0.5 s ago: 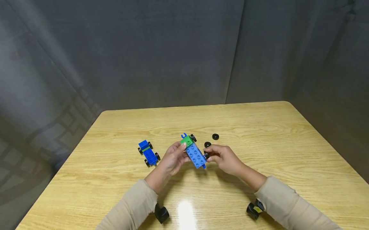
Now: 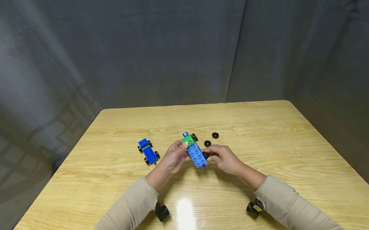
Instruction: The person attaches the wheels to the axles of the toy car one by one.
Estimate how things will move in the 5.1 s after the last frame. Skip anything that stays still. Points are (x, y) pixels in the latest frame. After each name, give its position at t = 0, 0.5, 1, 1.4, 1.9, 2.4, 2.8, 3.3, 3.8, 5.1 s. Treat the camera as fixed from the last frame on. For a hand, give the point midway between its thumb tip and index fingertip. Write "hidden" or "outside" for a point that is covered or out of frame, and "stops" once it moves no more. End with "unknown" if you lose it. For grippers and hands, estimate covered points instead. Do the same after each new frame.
light blue and green block car: (194, 150) (196, 151) (197, 151) (200, 153) (202, 156) (203, 161) (204, 164) (200, 157) (198, 153) (193, 150)
black toy wheel: (205, 155) (207, 154) (208, 152) (210, 150) (210, 149) (209, 152) (209, 154) (203, 146) (198, 140) (191, 140)
left hand: (192, 144) (192, 144) (191, 145) (193, 146) (195, 153) (200, 161) (203, 166) (199, 160) (197, 157) (193, 149)
right hand: (207, 157) (209, 156) (211, 153) (213, 151) (214, 149) (212, 150) (212, 151) (220, 145) (224, 139) (216, 136)

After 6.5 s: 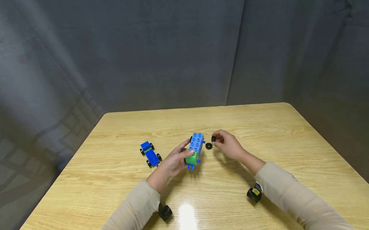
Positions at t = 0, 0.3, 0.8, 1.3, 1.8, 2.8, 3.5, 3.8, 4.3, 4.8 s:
black toy wheel: (214, 139) (212, 140) (209, 141) (208, 141) (208, 140) (206, 141) (206, 136) (206, 139) (203, 140) (200, 138)
right hand: (215, 140) (215, 142) (211, 143) (210, 143) (211, 142) (208, 142) (209, 138) (208, 139) (208, 140) (214, 142)

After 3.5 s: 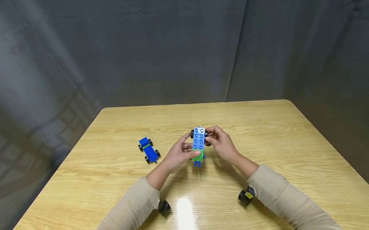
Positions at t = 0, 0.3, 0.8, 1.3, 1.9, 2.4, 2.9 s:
black toy wheel: (192, 134) (192, 136) (189, 137) (186, 136) stops
black toy wheel: (206, 134) (205, 136) (203, 137) (199, 135) stops
right hand: (208, 136) (207, 136) (207, 137) (213, 139) (212, 142) (209, 144) (209, 145)

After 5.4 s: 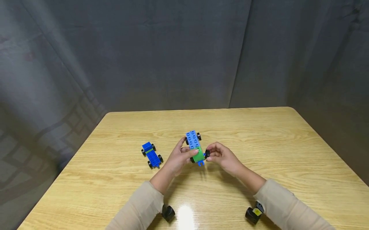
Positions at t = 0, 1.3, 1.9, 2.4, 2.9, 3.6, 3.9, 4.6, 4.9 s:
light blue and green block car: (195, 147) (198, 148) (198, 149) (198, 151) (200, 156) (202, 159) (203, 158) (206, 151) (206, 151)
black toy wheel: (187, 141) (190, 141) (191, 139) (195, 141) (199, 143) (206, 147) (208, 147) hidden hidden
black toy wheel: (199, 137) (202, 137) (204, 138) (209, 144) (212, 153) (215, 160) stops
black toy wheel: (208, 154) (207, 155) (205, 157) (204, 163) (200, 170) (198, 172) (196, 168) (195, 156) (195, 156)
left hand: (192, 144) (196, 146) (196, 145) (197, 146) (200, 150) (202, 153) (200, 152) (196, 146) (196, 144)
right hand: (209, 155) (208, 158) (208, 159) (215, 151) (213, 147) (213, 151) (214, 152) (218, 151) (219, 151)

